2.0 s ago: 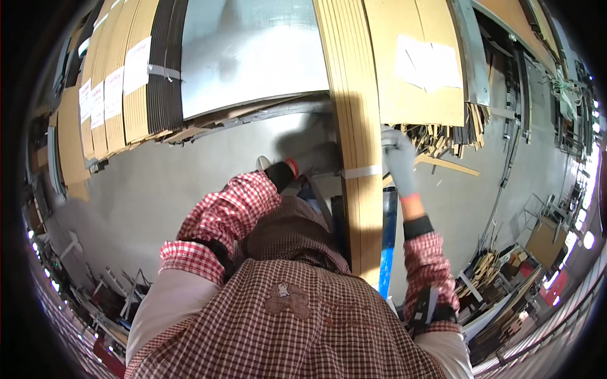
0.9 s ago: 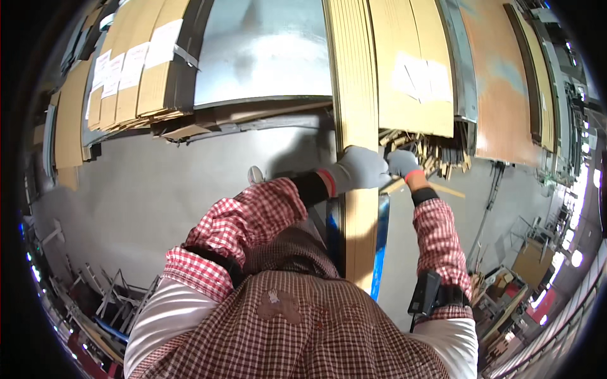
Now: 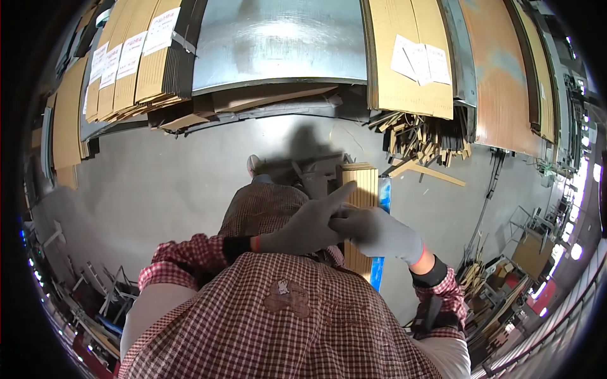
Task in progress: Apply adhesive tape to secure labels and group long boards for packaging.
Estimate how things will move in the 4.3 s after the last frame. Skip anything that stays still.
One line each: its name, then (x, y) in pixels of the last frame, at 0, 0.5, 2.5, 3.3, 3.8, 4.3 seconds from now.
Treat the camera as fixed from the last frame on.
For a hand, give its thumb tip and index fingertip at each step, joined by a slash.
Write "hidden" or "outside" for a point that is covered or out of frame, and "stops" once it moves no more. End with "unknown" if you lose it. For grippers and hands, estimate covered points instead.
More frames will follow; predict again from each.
roll of adhesive tape: (374, 171) (364, 160) (358, 197) (404, 184) (417, 139) (429, 80)
bundle of long tan boards: (359, 227) (360, 229) (296, 42) outside outside (195, 21)
bundle of long tan boards: (394, 28) (394, 28) (394, 28) (394, 28) (394, 28) outside
white paper label: (404, 57) (404, 57) (404, 57) (404, 57) (404, 57) (384, 53)
left hand: (351, 234)/(351, 176) (346, 172)/(354, 166) (282, 29)/(274, 18) (217, 108)/(223, 92) (253, 102)/(250, 83) (375, 67)/(347, 64)
right hand: (356, 233)/(331, 223) (363, 167)/(357, 162) (370, 196)/(369, 183) (396, 184)/(402, 182) (407, 173)/(411, 171) (412, 88)/(413, 75)

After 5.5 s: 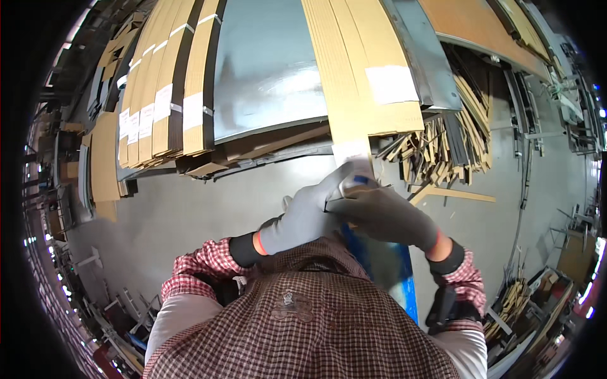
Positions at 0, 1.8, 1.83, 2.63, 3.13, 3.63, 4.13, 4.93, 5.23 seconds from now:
roll of adhesive tape: (358, 186) (382, 149) (382, 150) (390, 182) (321, 188) (393, 177) (393, 196) (403, 184) (402, 189)
bundle of long tan boards: (337, 71) (341, 94) (341, 91) (359, 141) (350, 123) (356, 139) (364, 166) (376, 232) (388, 238)
white paper label: (352, 154) (364, 163) (368, 172) (376, 285) (377, 286) (379, 287) hidden hidden hidden
left hand: (343, 204)/(343, 159) (363, 169)/(361, 156) (358, 172)/(355, 157) (344, 190)/(348, 180) (334, 193)/(343, 181) (379, 195)/(384, 169) (365, 225)/(362, 199) (335, 203)/(334, 179) (363, 195)/(368, 188)
right hand: (356, 214)/(338, 202) (384, 160)/(385, 156) (377, 160)/(378, 155) (386, 183)/(382, 175) (348, 193)/(377, 163) (392, 182)/(394, 177) (393, 197)/(389, 193) (396, 187)/(391, 183) (384, 175)/(382, 168)

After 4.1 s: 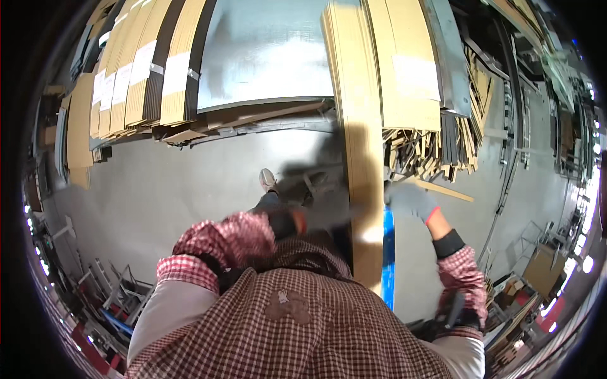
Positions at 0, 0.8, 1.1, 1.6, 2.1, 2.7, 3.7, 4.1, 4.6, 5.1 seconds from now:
roll of adhesive tape: (388, 192) (403, 184) (402, 189) (400, 197) (392, 178) (385, 218) hidden hidden hidden (406, 207)
bundle of long tan boards: (363, 156) (368, 229) (375, 232) (364, 245) (369, 234) (330, 167) outside outside (180, 8) (180, 8)
bundle of long tan boards: (386, 47) (386, 47) (386, 47) (386, 47) (386, 47) (386, 47) (386, 47) (386, 47) (386, 47) (419, 13)
white paper label: hidden hidden hidden hidden hidden hidden (214, 96) (183, 47) (165, 52) (165, 52)
left hand: (355, 218)/(355, 189) (328, 193)/(330, 166) (354, 184)/(360, 177) (381, 199)/(388, 192) (383, 196)/(385, 179) (297, 49)/(313, 36) (165, 63)/(168, 31) (183, 207)/(189, 205) (219, 184)/(222, 177) (384, 89)/(359, 75)
right hand: (389, 193)/(385, 188) (397, 186)/(391, 180) (382, 168)/(381, 160) (369, 198)/(390, 177) (395, 177)/(395, 173) (374, 235)/(378, 208) (234, 90)/(248, 64) (193, 42)/(211, 29) (200, 70)/(204, 56) (404, 200)/(406, 199)

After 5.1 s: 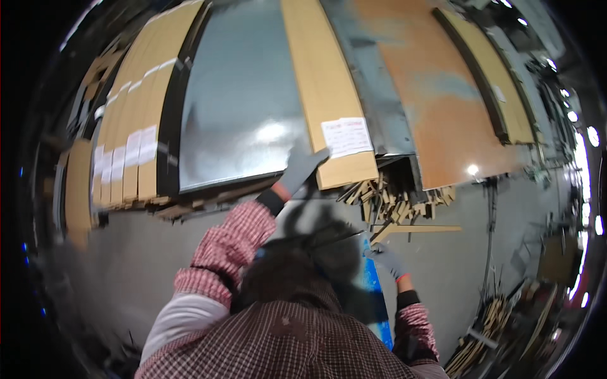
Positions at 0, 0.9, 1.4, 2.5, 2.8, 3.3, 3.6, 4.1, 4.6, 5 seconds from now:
roll of adhesive tape: (374, 252) (364, 143) (381, 193) (370, 234) (349, 234) (319, 234) (364, 227) (368, 224) (372, 222) (380, 223)
bundle of long tan boards: (318, 81) (321, 121) (319, 146) (324, 160) (335, 163) (331, 161) (327, 150) (328, 144) (340, 195) (338, 196)
white paper label: (342, 137) (338, 205) (341, 222) (341, 218) (354, 219) (347, 217) (347, 207) (352, 228) (372, 332) hidden
left hand: (321, 153)/(301, 146) (337, 218)/(316, 198) (331, 234)/(314, 209) (319, 238)/(327, 212) (341, 231)/(342, 226) (327, 238)/(339, 228) (361, 230)/(364, 221) (364, 219)/(360, 211) (348, 230)/(345, 213) (322, 245)/(328, 225)
right hand: (368, 246)/(373, 244) (355, 160)/(349, 155) (366, 210)/(356, 198) (363, 232)/(348, 216) (354, 216)/(353, 215) (336, 239)/(357, 216) (365, 235)/(370, 223) (377, 209)/(376, 206) (374, 229)/(373, 223) (370, 228)/(365, 222)

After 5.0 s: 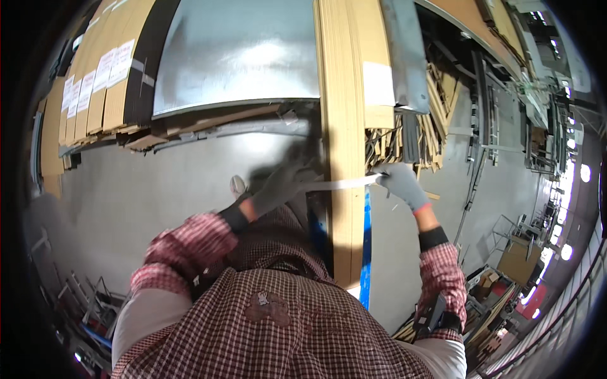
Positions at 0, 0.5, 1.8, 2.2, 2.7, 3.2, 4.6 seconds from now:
roll of adhesive tape: (382, 177) (306, 174) (377, 161) (340, 195) (371, 163) (380, 182) (368, 218)
bundle of long tan boards: (345, 137) (344, 136) (344, 213) (350, 230) (345, 229) (341, 236) (186, 2)
left hand: (317, 189)/(326, 167) (311, 179)/(320, 172) (343, 202)/(321, 176) (330, 215)/(327, 163) (326, 193)/(330, 184) (360, 194)/(365, 187) (207, 46)/(207, 38)
right hand: (371, 181)/(366, 173) (332, 194)/(363, 164) (367, 179)/(367, 174) (352, 220)/(329, 211) (357, 174)/(364, 162) (356, 192)/(367, 176) (365, 212)/(364, 203)

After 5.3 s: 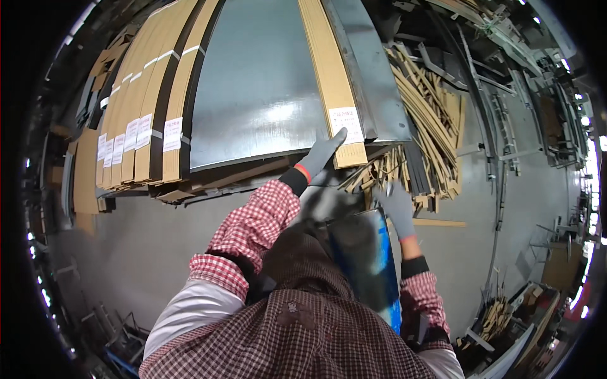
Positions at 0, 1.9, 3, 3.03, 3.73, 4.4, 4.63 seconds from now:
roll of adhesive tape: (387, 189) (386, 206) (354, 218) (375, 222) (317, 214) (385, 199) (370, 171)
bundle of long tan boards: (332, 76) (343, 127) (349, 146) (349, 146) (350, 151) (350, 161) (347, 169)
white paper label: (345, 125) (356, 197) (374, 293) stops
left hand: (351, 132)/(327, 128) (371, 212)/(373, 206) (348, 228)/(344, 194) (343, 228)/(339, 195) (323, 224)/(336, 210) (380, 215)/(375, 199) (349, 173)/(351, 171)
right hand: (375, 193)/(390, 190) (370, 214)/(381, 198) (367, 230)/(357, 223) (373, 229)/(363, 223) (342, 213)/(371, 190) (386, 201)/(385, 200) (365, 173)/(363, 173)

